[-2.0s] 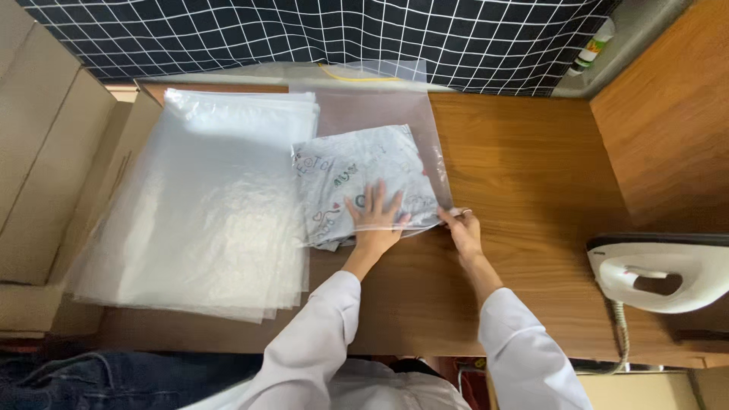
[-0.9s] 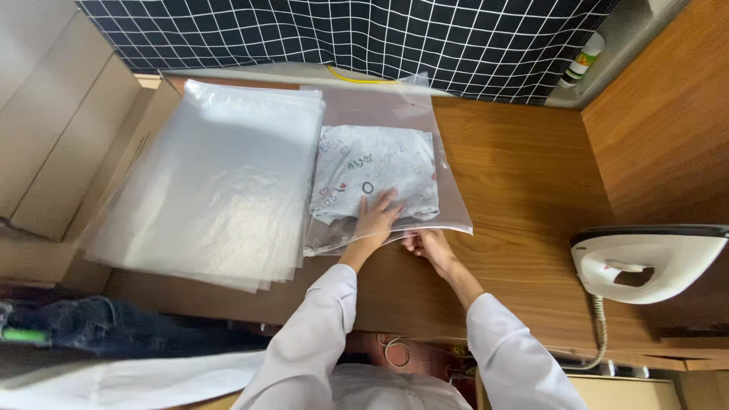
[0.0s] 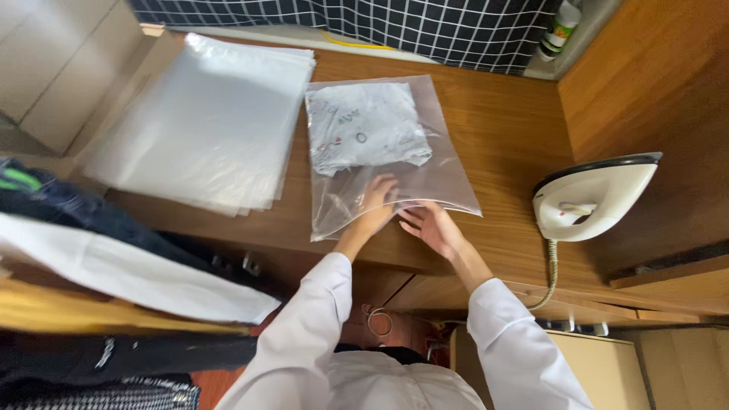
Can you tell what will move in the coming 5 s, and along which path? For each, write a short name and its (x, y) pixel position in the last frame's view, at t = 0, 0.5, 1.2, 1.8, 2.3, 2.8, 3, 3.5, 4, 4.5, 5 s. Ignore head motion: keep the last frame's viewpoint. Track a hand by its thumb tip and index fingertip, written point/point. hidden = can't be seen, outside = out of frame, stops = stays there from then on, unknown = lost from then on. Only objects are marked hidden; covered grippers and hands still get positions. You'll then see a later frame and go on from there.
folded white doodle-print shirt: (364, 125) (364, 125) (365, 131) (361, 130) (359, 132) (370, 116) (379, 110) (380, 109) (388, 81) (374, 124) (378, 131)
clear plastic zip bag: (382, 154) (359, 162) (369, 164) (366, 164) (369, 163) (374, 138) (378, 134) (380, 132) (387, 60) (379, 113) (383, 118)
left hand: (397, 191)/(398, 184) (290, 225)/(291, 227) (313, 242)/(318, 252) (274, 209)/(290, 226) (306, 181)/(308, 190) (322, 139)/(323, 153) (322, 135)/(319, 132) (321, 108)/(316, 117) (317, 45)/(316, 52) (312, 101)/(312, 117) (322, 105)/(322, 102)
right hand: (418, 197)/(406, 195) (332, 228)/(327, 221) (328, 236)/(332, 240) (457, 230)/(464, 240) (422, 194)/(428, 210) (417, 154)/(421, 155) (427, 156)/(430, 159) (443, 137)/(447, 145) (475, 76)/(472, 85) (447, 129)/(449, 148) (439, 133)/(442, 124)

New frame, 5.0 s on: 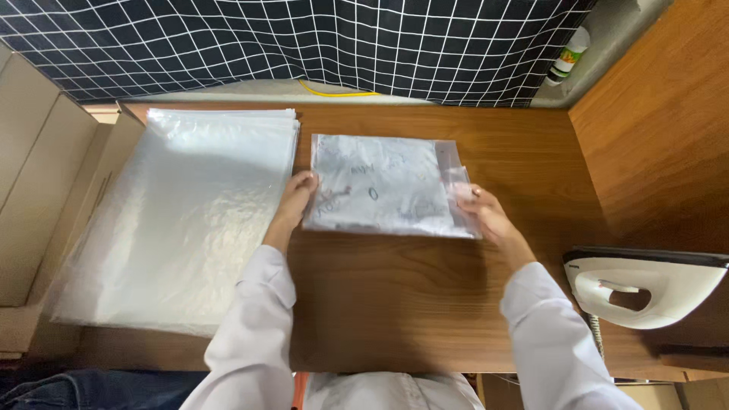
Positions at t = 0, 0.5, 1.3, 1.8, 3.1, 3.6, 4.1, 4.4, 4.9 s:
folded white doodle-print shirt: (379, 183) (381, 201) (382, 218) (385, 221) (379, 217) (349, 215) (234, 233) (244, 222) (244, 222)
clear plastic zip bag: (388, 187) (390, 203) (389, 219) (391, 220) (388, 217) (358, 216) (246, 232) (256, 225) (256, 225)
left hand: (317, 178)/(316, 171) (316, 193)/(318, 197) (390, 207)/(388, 187) (355, 214)/(346, 192) (310, 208)/(304, 211) (272, 221)/(272, 223) (144, 236)/(133, 234) (248, 217)/(250, 222) (458, 355)/(439, 389)
right hand: (454, 202)/(456, 188) (451, 206)/(452, 210) (389, 211)/(392, 190) (438, 219)/(450, 197) (464, 215)/(473, 218) (430, 214)/(427, 218) (326, 223)/(323, 220) (394, 259)/(393, 286) outside

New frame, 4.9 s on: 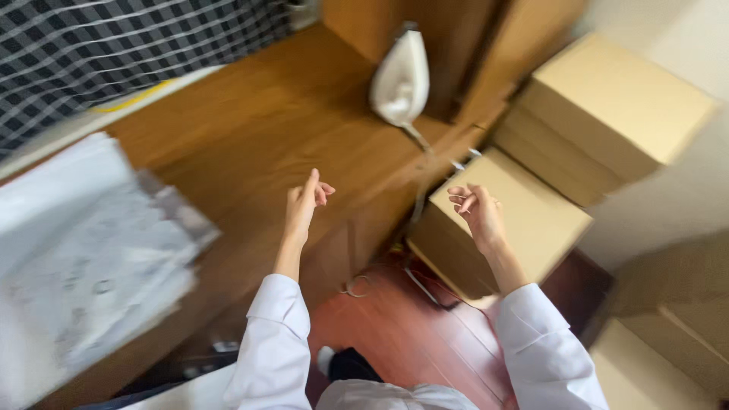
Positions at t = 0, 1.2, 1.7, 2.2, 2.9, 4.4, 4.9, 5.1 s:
brown cardboard mailer box: (621, 102) (621, 102) (621, 102) (602, 97) (604, 130) (293, 104) (274, 77) (277, 82)
left hand: (316, 172)/(324, 203) (617, 149)/(615, 159) (608, 148)/(605, 151) (584, 142)/(556, 149) (551, 170)/(497, 183) (223, 144)/(240, 156) (218, 127)/(207, 140) (220, 150)/(222, 163)
right hand: (468, 185)/(463, 211) outside/(706, 190) (678, 165)/(646, 176) (667, 135)/(631, 158) outside/(686, 177) (379, 78)/(385, 97) (347, 80)/(366, 95) (348, 83)/(369, 99)

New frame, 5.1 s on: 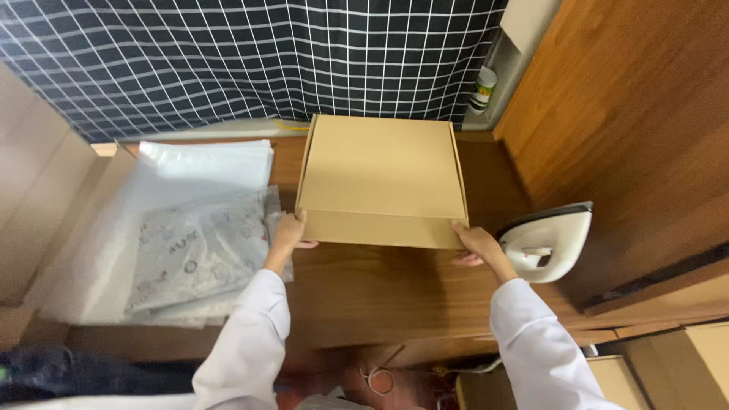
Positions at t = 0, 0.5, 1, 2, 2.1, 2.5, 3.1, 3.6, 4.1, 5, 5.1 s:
folded white doodle-print shirt: (200, 251) (200, 251) (200, 251) (200, 251) (200, 251) (200, 251) (211, 253) (248, 195) (373, 197) (371, 202) (371, 202)
clear plastic zip bag: (211, 251) (211, 251) (211, 251) (211, 251) (211, 251) (220, 250) (227, 254) (263, 196) (381, 197) (378, 204) (378, 204)
brown cardboard mailer box: (382, 179) (385, 214) (376, 155) stops
left hand: (302, 208)/(300, 215) (277, 160)/(277, 169) outside/(282, 21) (260, 204)/(268, 207) (243, 217)/(250, 219) (185, 245)/(183, 247) (143, 250)/(144, 261) (182, 174)/(199, 179) (321, 168)/(322, 172) (295, 139)/(296, 139) (295, 144)/(298, 143)
right hand: (438, 225)/(457, 244) (481, 160)/(487, 177) (521, 7)/(512, 24) (352, 175)/(347, 177) (330, 187)/(323, 190) (259, 211)/(260, 217) (273, 218)/(279, 226) (316, 160)/(319, 170) (426, 174)/(431, 182) (451, 142)/(458, 145) (452, 144)/(458, 149)

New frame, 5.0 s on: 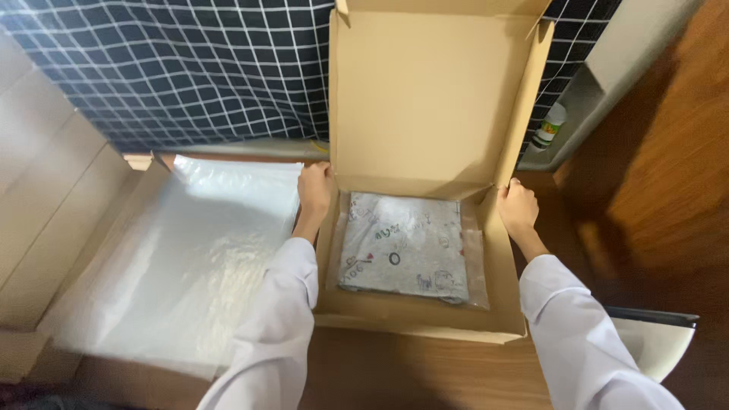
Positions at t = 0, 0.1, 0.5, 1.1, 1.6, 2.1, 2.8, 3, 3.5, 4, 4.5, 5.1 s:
brown cardboard mailer box: (416, 199) (418, 198) (417, 191) (423, 261) (423, 278) (418, 288) (418, 301) (415, 298) (418, 298) (423, 401) outside outside
left hand: (328, 170)/(329, 170) (328, 176)/(331, 174) (329, 163)/(337, 167) (298, 194)/(318, 190) (304, 283)/(315, 275) (317, 310)/(298, 316) (319, 324)/(305, 327) (314, 317)/(297, 315) (319, 340)/(308, 334) outside/(306, 402) outside outside
right hand: (503, 188)/(511, 192) (505, 191)/(511, 196) (560, 185)/(542, 179) (618, 243)/(570, 224) (524, 311)/(537, 294) (501, 329)/(517, 339) (507, 344)/(520, 349) (497, 342)/(515, 353) (512, 348)/(526, 342) outside outside outside

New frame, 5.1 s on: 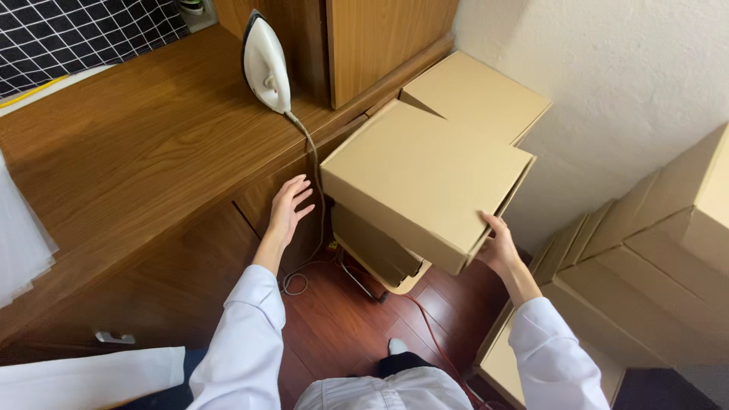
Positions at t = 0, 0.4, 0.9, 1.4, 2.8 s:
left hand: (302, 178)/(304, 174) (300, 168)/(305, 164) (291, 176)/(296, 171) outside unknown
right hand: (483, 213)/(493, 218) (452, 192)/(476, 196) (442, 161)/(437, 159) (236, 207)/(225, 212) unknown

